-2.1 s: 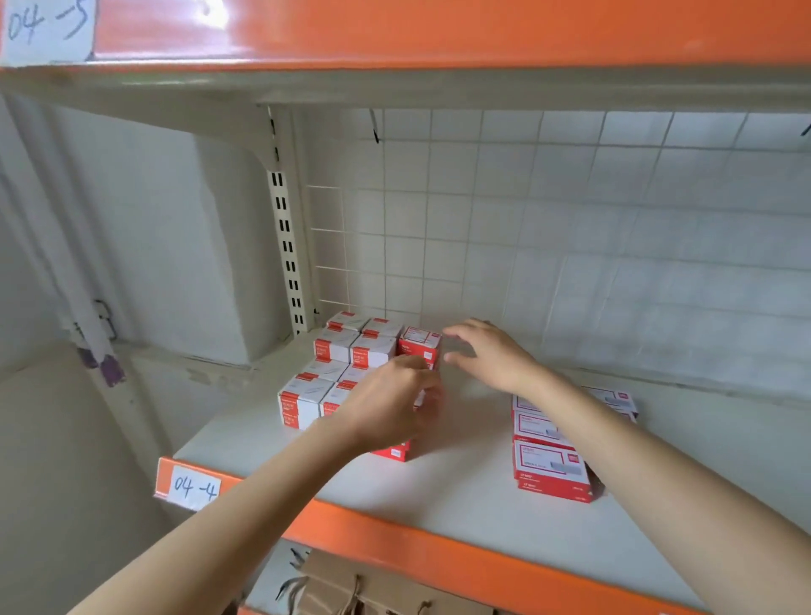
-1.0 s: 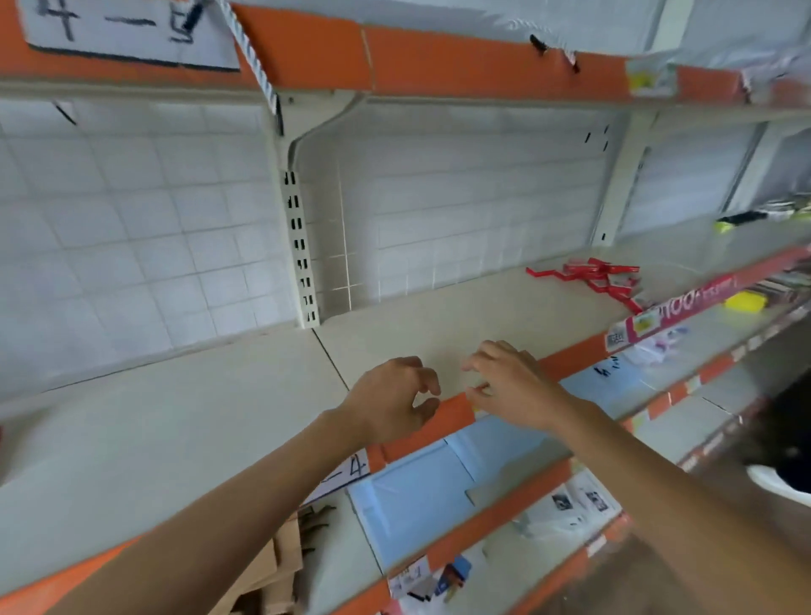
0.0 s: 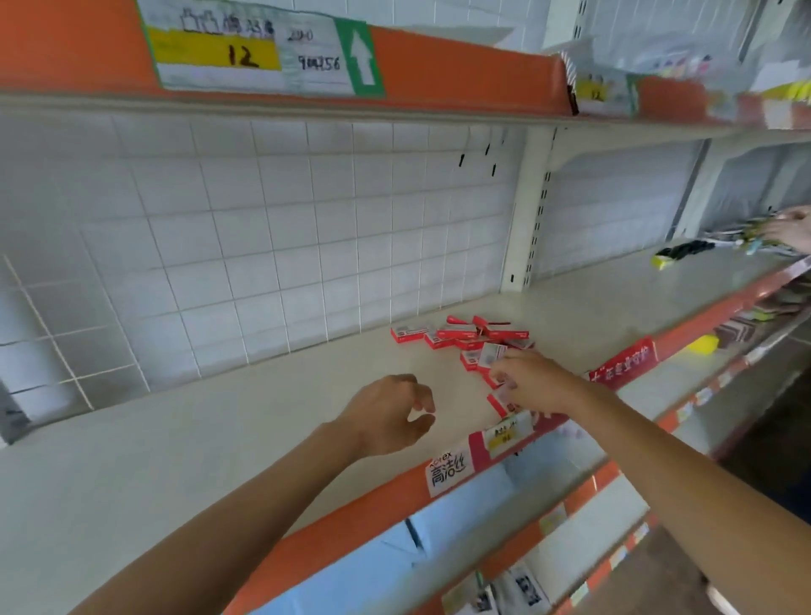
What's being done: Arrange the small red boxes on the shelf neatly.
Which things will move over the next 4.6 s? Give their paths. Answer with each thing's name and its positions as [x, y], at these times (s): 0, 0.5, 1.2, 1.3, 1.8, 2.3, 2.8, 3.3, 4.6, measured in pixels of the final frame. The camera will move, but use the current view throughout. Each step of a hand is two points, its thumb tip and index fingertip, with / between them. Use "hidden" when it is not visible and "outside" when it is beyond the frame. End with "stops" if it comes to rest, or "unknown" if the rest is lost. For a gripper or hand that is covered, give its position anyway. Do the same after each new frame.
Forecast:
small red and white staple box: [502, 398] [465, 400] outside outside outside outside outside outside hidden
left hand: [433, 410]/[438, 403] [431, 430]/[432, 426] outside unknown
right hand: [499, 390]/[487, 375] [454, 398]/[456, 388] outside outside unknown

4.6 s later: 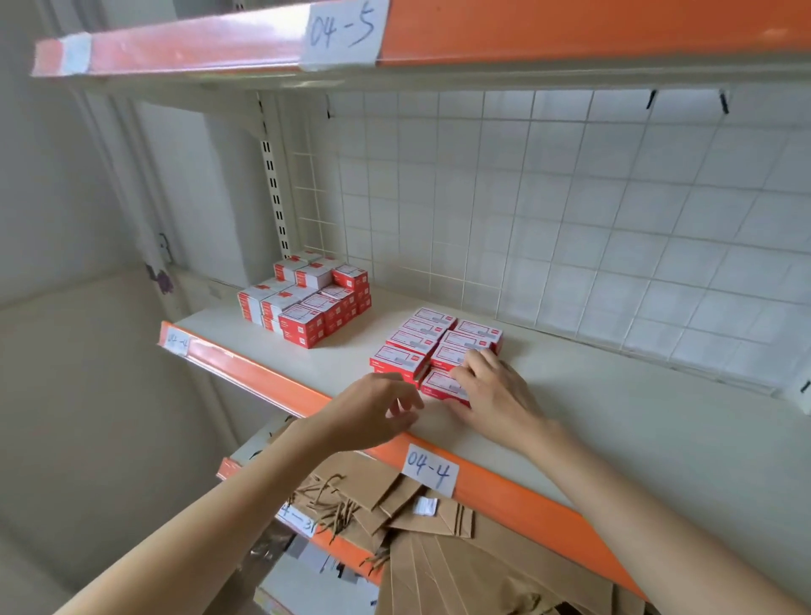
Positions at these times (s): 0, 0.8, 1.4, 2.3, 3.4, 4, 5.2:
small red and white staple box: hidden hidden hidden hidden hidden outside [579, 431]
left hand: [416, 407]/[422, 402] [575, 451]/[582, 451] outside outside outside outside [536, 405]/[523, 422]
right hand: [447, 411]/[464, 395] [606, 454]/[602, 427] outside unknown

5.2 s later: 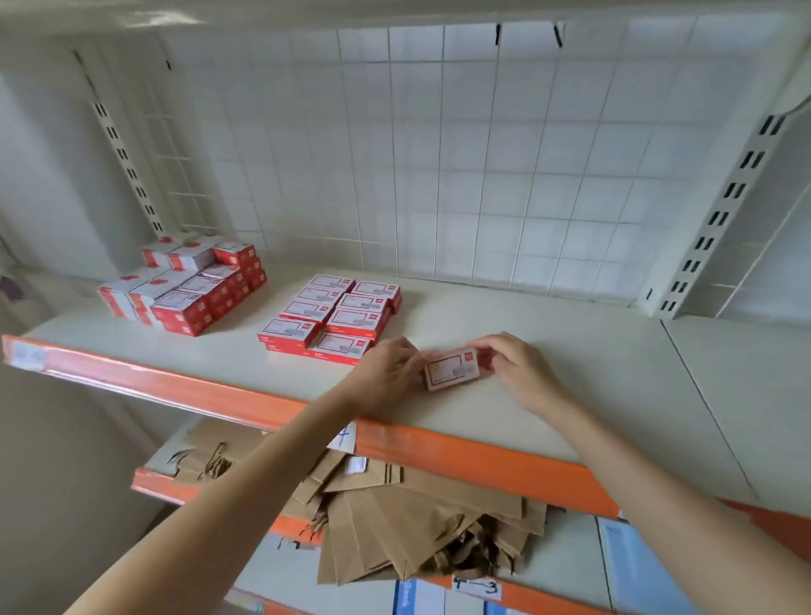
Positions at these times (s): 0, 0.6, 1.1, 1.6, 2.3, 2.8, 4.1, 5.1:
small red and white staple box: [452, 369] [449, 365] [423, 357] [337, 339] stops
left hand: [427, 352]/[420, 370] [418, 365]/[409, 352] [387, 365]/[385, 367] [331, 370]/[321, 378] [666, 440]/[643, 427] outside outside outside
right hand: [500, 358]/[471, 347] [485, 362]/[470, 347] [426, 373]/[430, 348] [333, 351]/[341, 315] [709, 451]/[684, 433] outside outside outside/[594, 588]

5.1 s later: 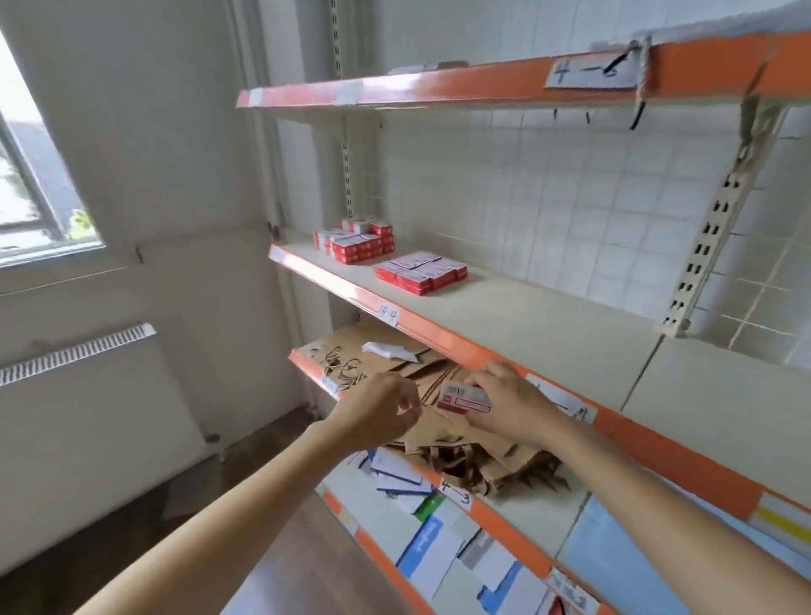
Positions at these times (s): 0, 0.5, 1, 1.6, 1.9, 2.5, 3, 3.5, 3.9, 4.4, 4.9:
small red and white staple box: [465, 398] [419, 296] [434, 300] [460, 298] [461, 300] [471, 303] [431, 253] [425, 253] stops
left hand: [422, 403]/[421, 406] [383, 312]/[384, 313] [423, 306]/[433, 297] [456, 300]/[455, 298] [456, 307]/[455, 297] [450, 303]/[456, 304] [400, 259]/[405, 262] [397, 261]/[402, 265] [444, 280]/[449, 281] [647, 417]/[659, 420] outside
right hand: [466, 413]/[468, 385] [418, 310]/[422, 296] [470, 300]/[461, 299] [500, 303]/[491, 297] [472, 309]/[470, 294] [464, 312]/[473, 305] [426, 258]/[438, 251] [422, 254]/[438, 243] [469, 286]/[479, 275] [719, 452]/[738, 436] outside

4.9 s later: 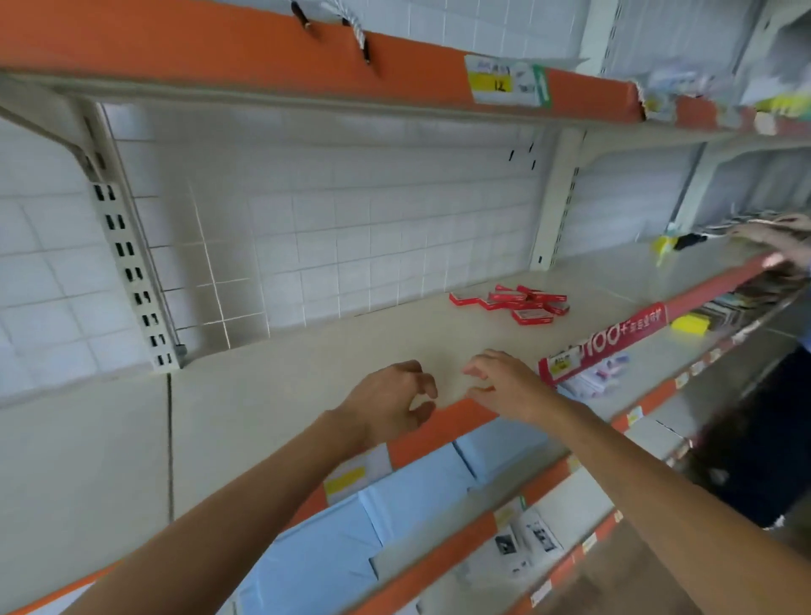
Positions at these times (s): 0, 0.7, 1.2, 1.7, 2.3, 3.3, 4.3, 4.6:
small red and white staple box: hidden [505, 288] [473, 306] [324, 394] outside outside outside outside
left hand: [433, 397]/[438, 388] [465, 323]/[464, 321] [463, 334]/[458, 332] [323, 467]/[316, 459] outside outside outside outside
right hand: [465, 384]/[460, 363] [504, 300]/[494, 292] [470, 319]/[463, 297] [324, 427]/[304, 389] outside outside outside outside

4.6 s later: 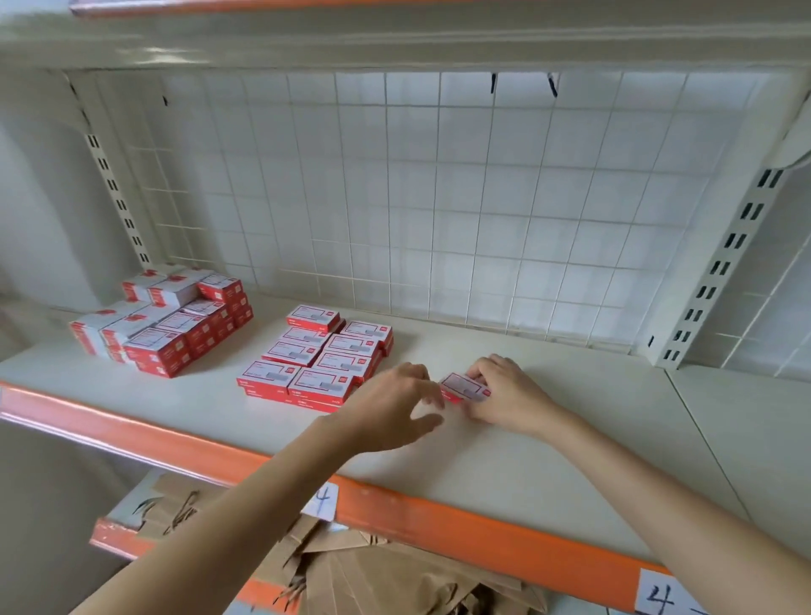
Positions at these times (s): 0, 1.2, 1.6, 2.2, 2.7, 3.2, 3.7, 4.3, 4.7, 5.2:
small red and white staple box: [464, 388] [359, 324] stops
small red and white staple box: hidden hidden hidden hidden outside outside outside outside [463, 402] [477, 415]
left hand: [448, 411]/[449, 400] [546, 431]/[547, 427] outside outside outside outside outside outside [405, 532]/[404, 530] [457, 422]/[460, 403]
right hand: [456, 401]/[465, 378] [572, 415]/[569, 386] outside outside outside outside outside outside/[579, 609] [456, 422]/[457, 384] [533, 393]/[510, 386]

